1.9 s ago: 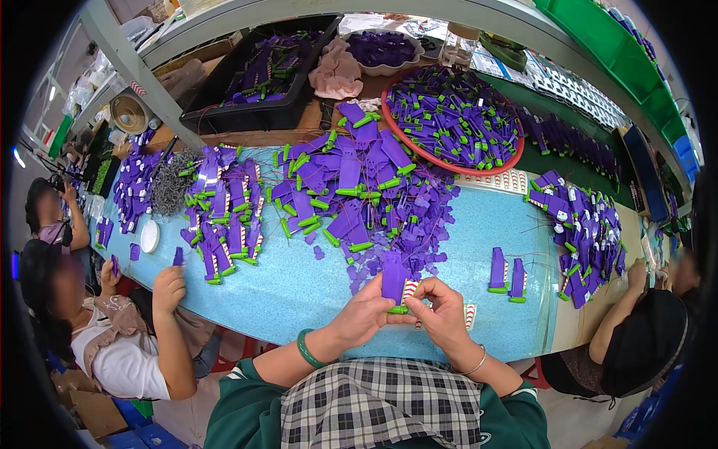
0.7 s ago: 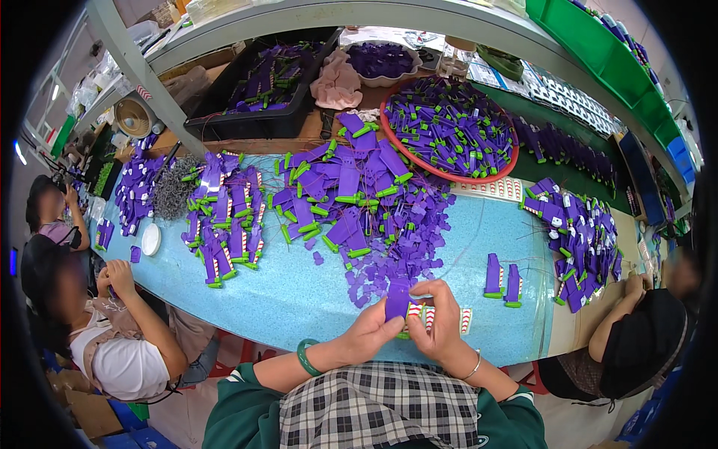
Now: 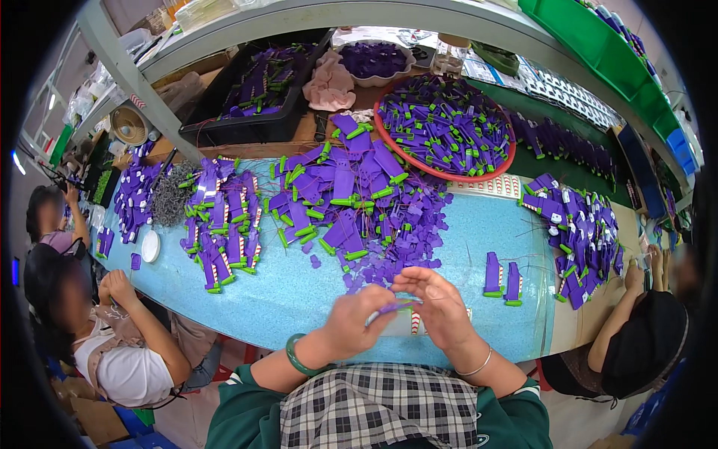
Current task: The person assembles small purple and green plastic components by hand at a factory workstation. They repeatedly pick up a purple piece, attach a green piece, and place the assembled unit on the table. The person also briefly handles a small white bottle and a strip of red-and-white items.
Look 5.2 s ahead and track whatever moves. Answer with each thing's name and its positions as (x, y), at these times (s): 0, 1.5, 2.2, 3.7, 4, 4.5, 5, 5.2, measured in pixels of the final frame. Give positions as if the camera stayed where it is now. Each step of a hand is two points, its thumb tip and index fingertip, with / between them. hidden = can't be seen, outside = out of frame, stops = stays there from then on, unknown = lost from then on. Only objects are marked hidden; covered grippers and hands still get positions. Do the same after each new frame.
purple toy wing with green tip: (388, 309) (431, 289) (419, 288) (412, 314) (389, 305) (379, 303) (351, 274) (368, 278)
small purple insert with green tip: hidden hidden (373, 265) (386, 306) hidden hidden hidden hidden
left hand: (395, 318)/(392, 305) (358, 236)/(362, 231) (369, 277)/(365, 256) (382, 314)/(385, 300) (399, 319)/(402, 308) (378, 317)/(374, 313) (350, 268)/(356, 261) (370, 275)/(378, 267)
right hand: (427, 285)/(404, 274) (432, 298)/(429, 282) (419, 302)/(424, 276) (422, 323)/(409, 304) (401, 325)/(403, 301) (428, 289)/(433, 284) (444, 271)/(446, 262) (432, 277)/(432, 270)

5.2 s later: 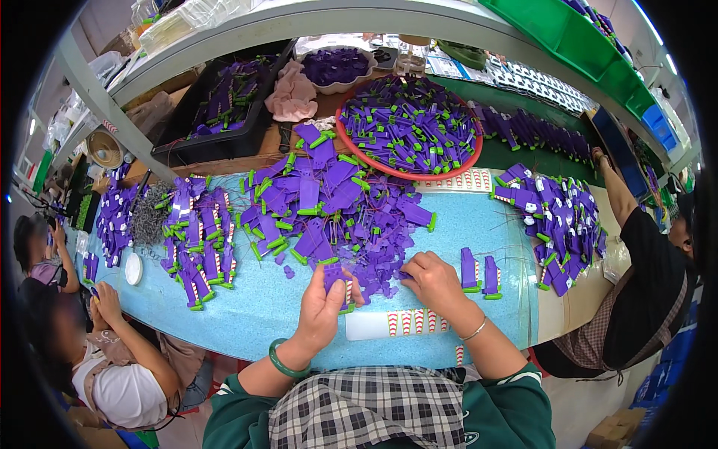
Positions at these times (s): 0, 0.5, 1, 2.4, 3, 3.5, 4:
purple toy wing with green tip: (338, 285) (387, 301) (394, 318) (485, 267) stops
purple toy wing with green tip: (417, 214) (417, 214) (417, 214) (347, 301) (355, 305) (365, 296) (367, 296)
red-and-white striped sticker: hidden hidden hidden (381, 327) (380, 305) stops
left hand: (341, 282)/(349, 273) (388, 308)/(389, 303) (404, 321)/(400, 320) (357, 311)/(357, 294) (372, 315)/(372, 320) (366, 307)/(374, 286) (370, 313)/(379, 288)
right hand: (408, 278)/(407, 271) (402, 302)/(400, 294) (401, 310)/(407, 309) (386, 321)/(386, 315) (390, 312)/(392, 302) (378, 313)/(384, 310) (378, 311)/(387, 311)

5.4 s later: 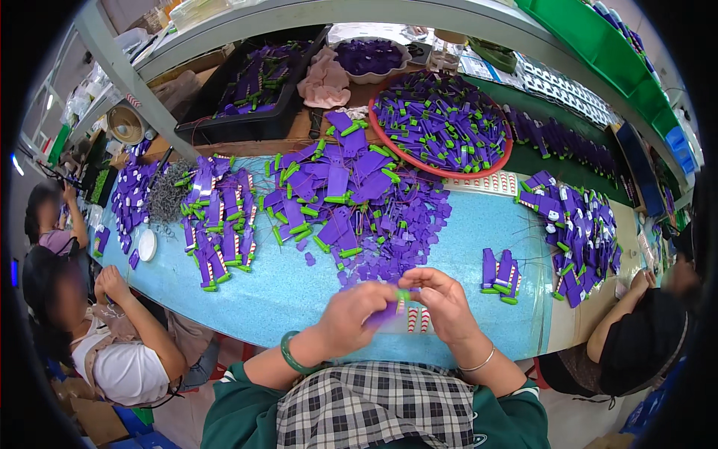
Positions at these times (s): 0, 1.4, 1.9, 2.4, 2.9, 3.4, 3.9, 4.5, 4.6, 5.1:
purple toy wing with green tip: (385, 311) (403, 320) (434, 299) (438, 285) (434, 285) (434, 284) (430, 273) (412, 278) (415, 282) (388, 302)
small purple insert with green tip: hidden hidden hidden hidden hidden hidden (391, 252) (389, 264) (387, 272) hidden
left hand: (387, 314)/(386, 304) (390, 322)/(396, 311) (406, 295)/(405, 288) (402, 231)/(401, 222) (399, 248)/(397, 235) (392, 240)/(393, 233) (387, 261)/(393, 257) (384, 268)/(391, 260) (385, 276)/(391, 270) (398, 311)/(402, 303)
right hand: (421, 290)/(406, 280) (418, 323)/(413, 312) (431, 302)/(431, 294) (439, 296)/(435, 276) (435, 297)/(431, 277) (437, 299)/(434, 279) (431, 284)/(433, 261) (417, 291)/(416, 267) (422, 294)/(416, 271) (399, 319)/(401, 294)

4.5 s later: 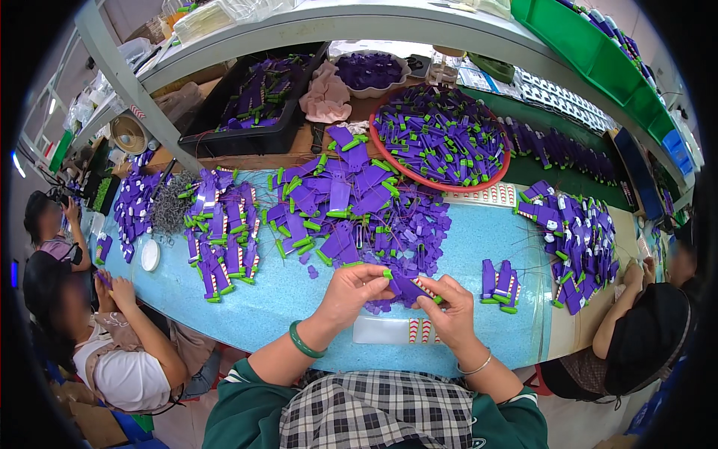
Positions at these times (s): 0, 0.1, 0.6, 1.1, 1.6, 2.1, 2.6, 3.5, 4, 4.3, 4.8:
purple toy wing with green tip: (413, 290) (415, 293) (389, 313) (381, 327) (347, 282) (388, 306) (401, 317) (403, 323) (477, 300) stops
purple toy wing with green tip: (333, 245) (333, 245) (333, 245) (333, 245) (333, 245) (333, 245) (333, 245) (333, 245) (323, 244) (326, 282) (388, 316)
left hand: (385, 280)/(391, 273) (386, 288)/(392, 282) (399, 322)/(403, 314) (386, 338)/(381, 333) (350, 275)/(358, 274) (401, 305)/(403, 301) (412, 325)/(410, 311) (414, 326)/(410, 326) (333, 255)/(323, 248) (336, 288)/(347, 279) (401, 329)/(401, 328)
right hand: (417, 302)/(417, 279) (422, 305)/(416, 282) (400, 330)/(402, 305) (419, 319)/(425, 314) (428, 294)/(425, 286) (414, 314)/(413, 306) (414, 316)/(416, 311) (413, 313)/(420, 315) (426, 331)/(427, 316) (408, 327)/(409, 319) (414, 322)/(417, 317)

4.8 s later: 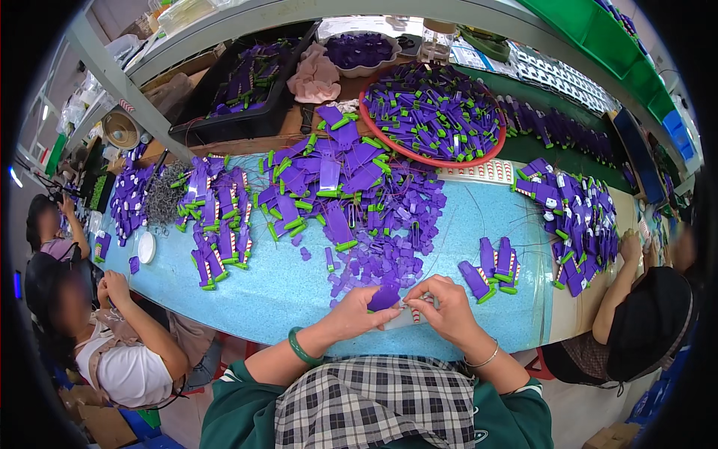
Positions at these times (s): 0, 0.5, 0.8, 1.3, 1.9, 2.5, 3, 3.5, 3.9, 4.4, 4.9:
purple toy wing with green tip: (384, 297) (380, 277) (384, 280) (383, 280) (392, 294) (402, 310) (386, 304) (393, 325) (401, 314) (404, 291) (383, 280)
small purple insert with green tip: (330, 260) (330, 260) (330, 260) (330, 260) (330, 260) (330, 260) (330, 260) (330, 260) (330, 260) (332, 258) (357, 271)
red-and-white striped sticker: (404, 304) (406, 284) (402, 284) (400, 288) (408, 299) hidden hidden hidden hidden hidden hidden
left hand: (397, 311)/(397, 310) (386, 288)/(393, 270) (386, 292)/(396, 270) (390, 302)/(399, 274) (399, 314)/(410, 291) (401, 309)/(401, 334) (380, 310)/(378, 310) (379, 318)/(382, 323) (389, 313)/(393, 310) (323, 261)/(328, 252) (357, 277)/(362, 268)
right hand: (410, 304)/(414, 298) (400, 295)/(406, 294) (397, 296)/(403, 291) (396, 298)/(404, 295) (397, 302)/(409, 284) (388, 309)/(385, 302) (400, 291)/(394, 287) (387, 307)/(388, 324) (414, 310)/(417, 301) (408, 302)/(400, 280) (392, 292)/(388, 269)

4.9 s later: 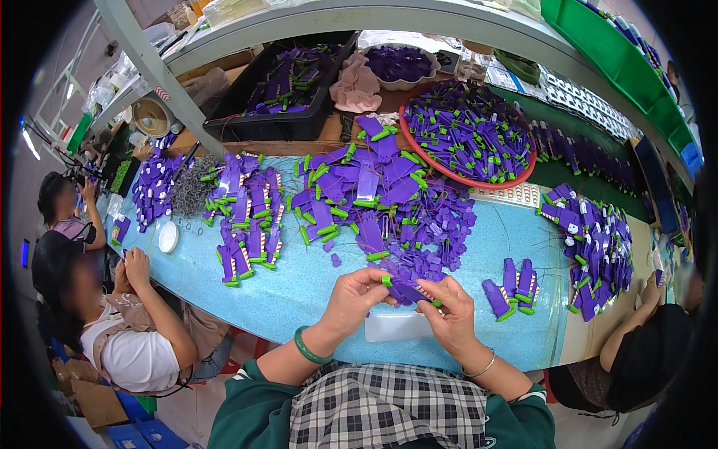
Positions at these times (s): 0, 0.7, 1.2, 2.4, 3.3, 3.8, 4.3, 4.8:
purple toy wing with green tip: (412, 292) (399, 327) (374, 293) (419, 315) (496, 301) stops
purple toy wing with green tip: (371, 237) (371, 237) (371, 237) (371, 237) (363, 236) (398, 298) (400, 309) (400, 290)
red-and-white striped sticker: hidden hidden hidden hidden hidden hidden (430, 325) (422, 299)
left hand: (387, 288)/(393, 279) (412, 343)/(414, 337) (376, 305)/(376, 298) (425, 324)/(419, 324) (353, 240)/(347, 227) (402, 307)/(406, 296) (412, 321)/(414, 316) (410, 298)/(413, 295)
right hand: (419, 305)/(418, 282) (415, 355)/(410, 326) (434, 292)/(441, 283) (419, 315)/(429, 310) (431, 327)/(432, 315) (416, 320)/(417, 316) (431, 319)/(433, 310) (421, 308)/(426, 303)

